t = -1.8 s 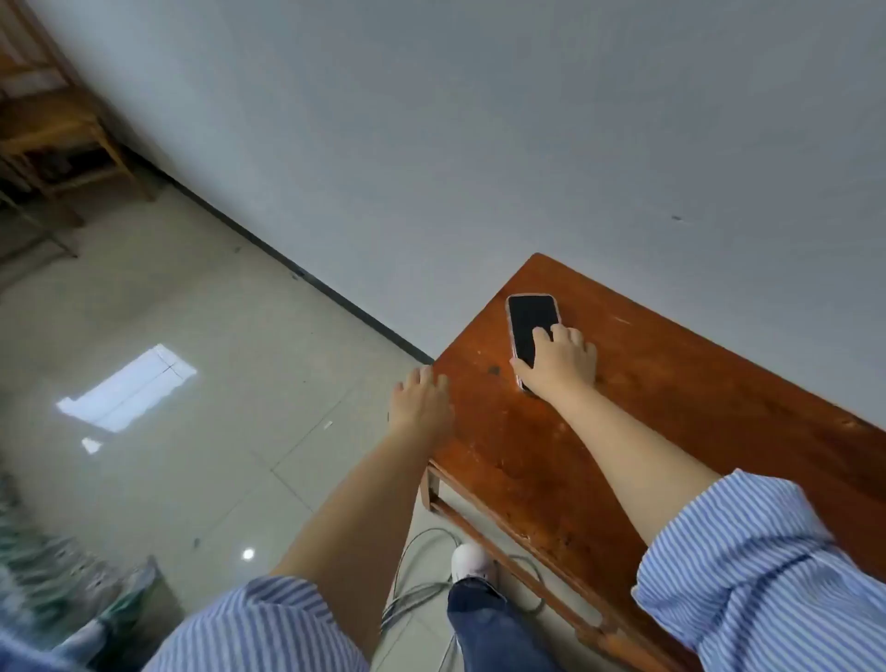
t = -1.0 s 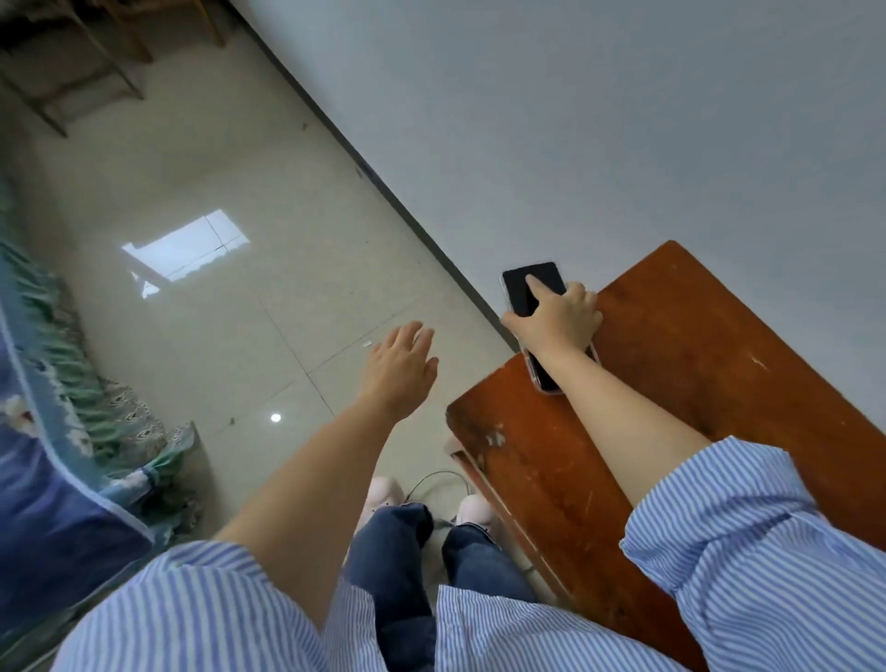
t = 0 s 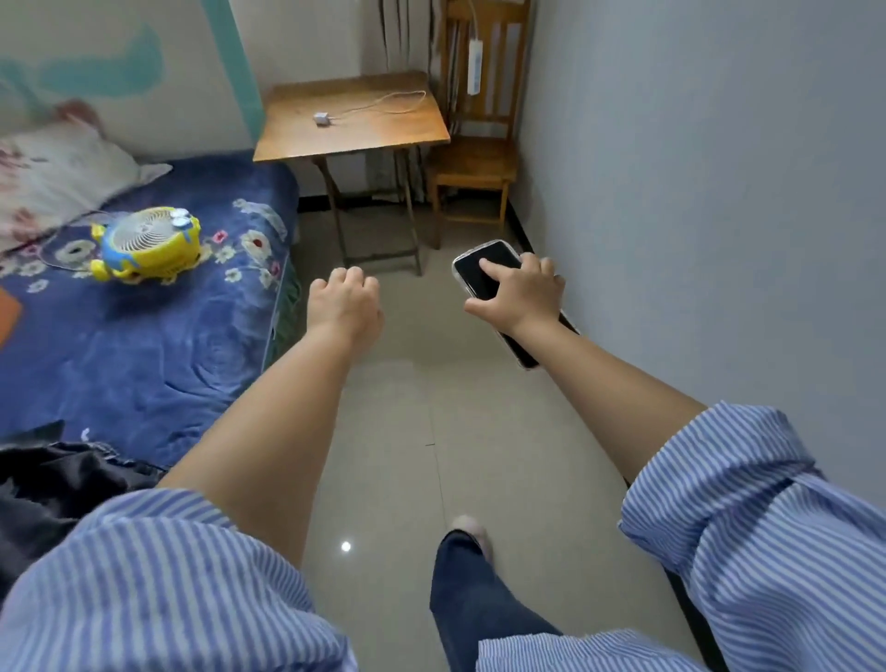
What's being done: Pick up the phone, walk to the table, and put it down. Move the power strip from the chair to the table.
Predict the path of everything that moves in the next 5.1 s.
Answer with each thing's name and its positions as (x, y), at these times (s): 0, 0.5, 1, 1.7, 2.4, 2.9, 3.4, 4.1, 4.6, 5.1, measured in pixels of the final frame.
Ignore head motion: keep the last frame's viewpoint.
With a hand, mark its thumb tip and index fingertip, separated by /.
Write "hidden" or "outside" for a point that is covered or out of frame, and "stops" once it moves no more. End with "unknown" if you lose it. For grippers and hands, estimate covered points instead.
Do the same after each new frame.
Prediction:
black phone in clear case: (511, 301) (419, 135) (368, 75) (309, 88) (289, 139) (289, 129) stops
left hand: (371, 303)/(363, 290) (325, 146)/(315, 144) (293, 88)/(286, 87) (258, 99)/(254, 104) (274, 159)/(261, 155) (271, 130)/(264, 125) (359, 62)/(356, 56) (458, 5)/outside (468, 10)/(466, 17) (469, 11)/(469, 22)
right hand: (467, 298)/(483, 259) (391, 132)/(398, 110) (344, 74)/(350, 60) (292, 93)/(292, 85) (276, 142)/(274, 134) (301, 111)/(302, 109) (393, 44)/(395, 42) outside outside (492, 9)/(487, 5)

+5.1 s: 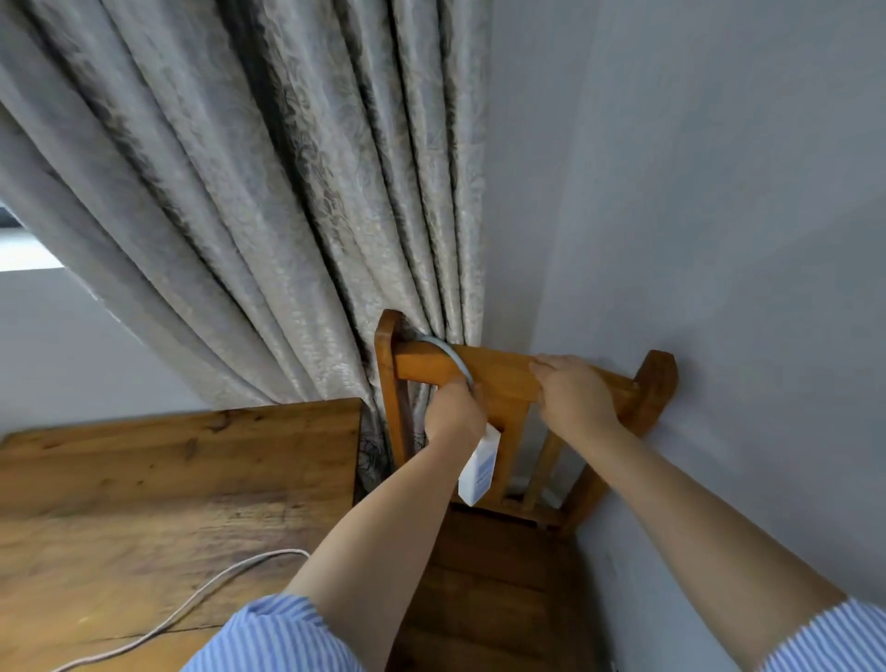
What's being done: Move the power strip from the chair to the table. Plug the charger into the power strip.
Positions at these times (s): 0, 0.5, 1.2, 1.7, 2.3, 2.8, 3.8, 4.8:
white power strip: (479, 464) (370, 451) (196, 595) outside (91, 576) (132, 515) (134, 527) (134, 527)
left hand: (472, 381)/(469, 403) (378, 299)/(377, 322) (187, 418)/(203, 425) outside (50, 540)/(79, 522) (170, 494)/(192, 474) outside/(80, 634) outside
right hand: (547, 386)/(530, 359) (534, 378)/(517, 345) (308, 390)/(296, 347) (39, 547)/(29, 607) (152, 514)/(145, 563) (275, 483)/(286, 489) (204, 587)/(182, 568) outside

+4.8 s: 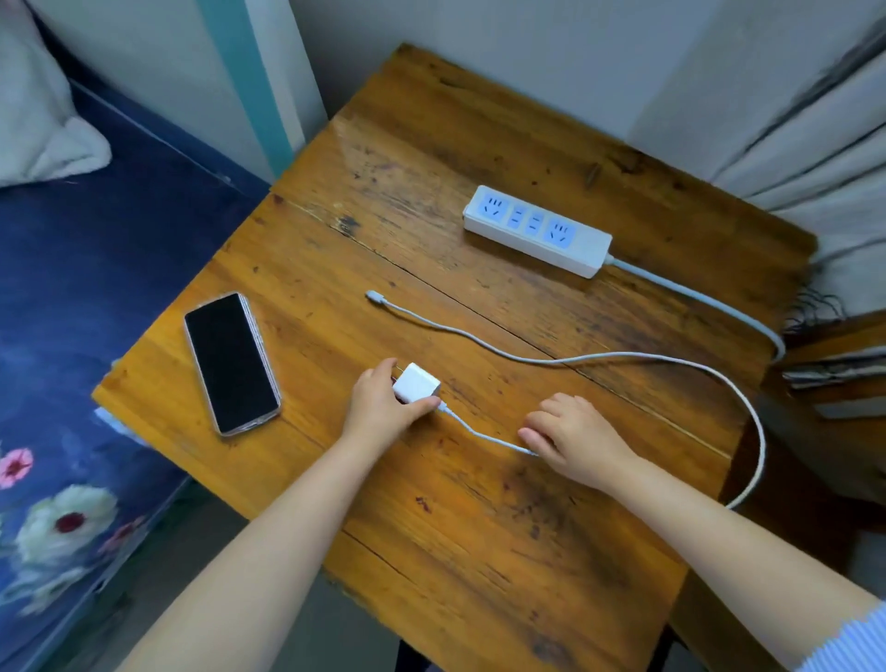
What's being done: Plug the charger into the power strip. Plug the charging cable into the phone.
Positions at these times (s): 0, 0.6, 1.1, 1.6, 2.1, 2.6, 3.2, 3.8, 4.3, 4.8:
black phone in clear case: (231, 363) (231, 363) (231, 363) (231, 363) (231, 363) (231, 363) (231, 363) (231, 363) (209, 365) (207, 366)
white charger plug: (415, 385) (486, 424) (517, 397) (570, 227) (538, 216) hidden hidden (538, 212) stops
white charging cable: (713, 374) (713, 374) (748, 379) (662, 364) (625, 343) (600, 333) (600, 338) (612, 330) (573, 337) (554, 343)
left hand: (435, 397)/(390, 358) (443, 391)/(453, 375) (418, 323)/(412, 302) (457, 293)/(433, 262) (457, 295)/(433, 265) (452, 289)/(432, 259) (436, 284)/(422, 260) (399, 297)/(392, 270) (219, 390)/(267, 334) (218, 390)/(288, 355)
right hand: (519, 431)/(525, 431) (520, 410)/(537, 404) (501, 411)/(526, 391) (557, 239)/(565, 216) (543, 211)/(538, 201) (529, 212)/(530, 201) (525, 220)/(525, 209) (483, 318)/(476, 314) (371, 321)/(374, 308) (359, 387)/(359, 384)

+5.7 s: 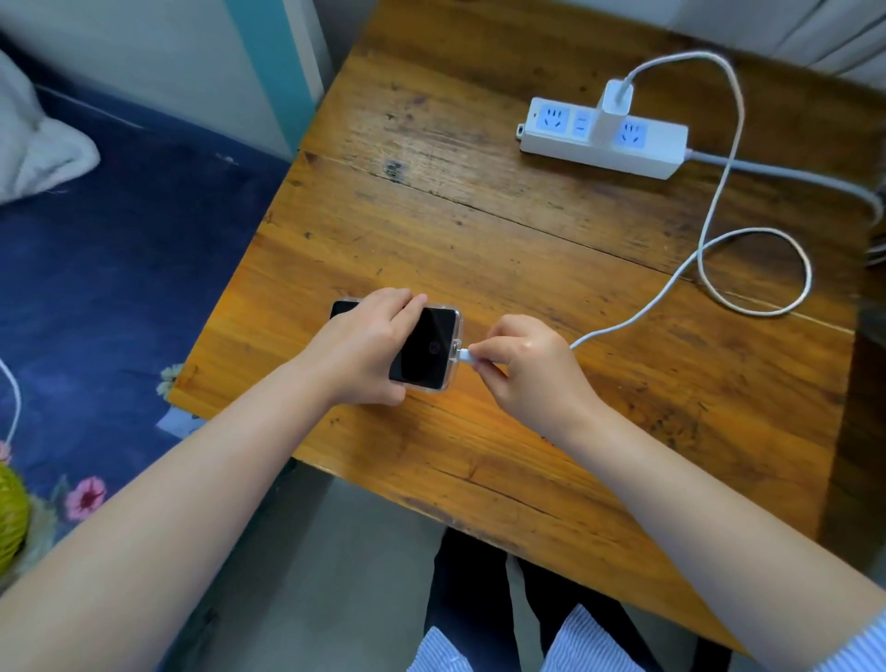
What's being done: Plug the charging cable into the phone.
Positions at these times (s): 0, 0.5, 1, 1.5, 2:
black phone in clear case: (393, 344) (394, 353) (392, 352) (383, 346) (377, 266)
white charging cable: (700, 251) (694, 248) (691, 249) (696, 244) (701, 231)
left hand: (406, 384)/(424, 286) (413, 389)/(429, 293) (412, 389)/(426, 294) (404, 383)/(424, 292) (396, 305)/(424, 221)
right hand: (480, 363)/(477, 363) (482, 357)/(476, 354) (479, 366)/(474, 362) (470, 364)/(471, 363) (547, 329)/(547, 291)

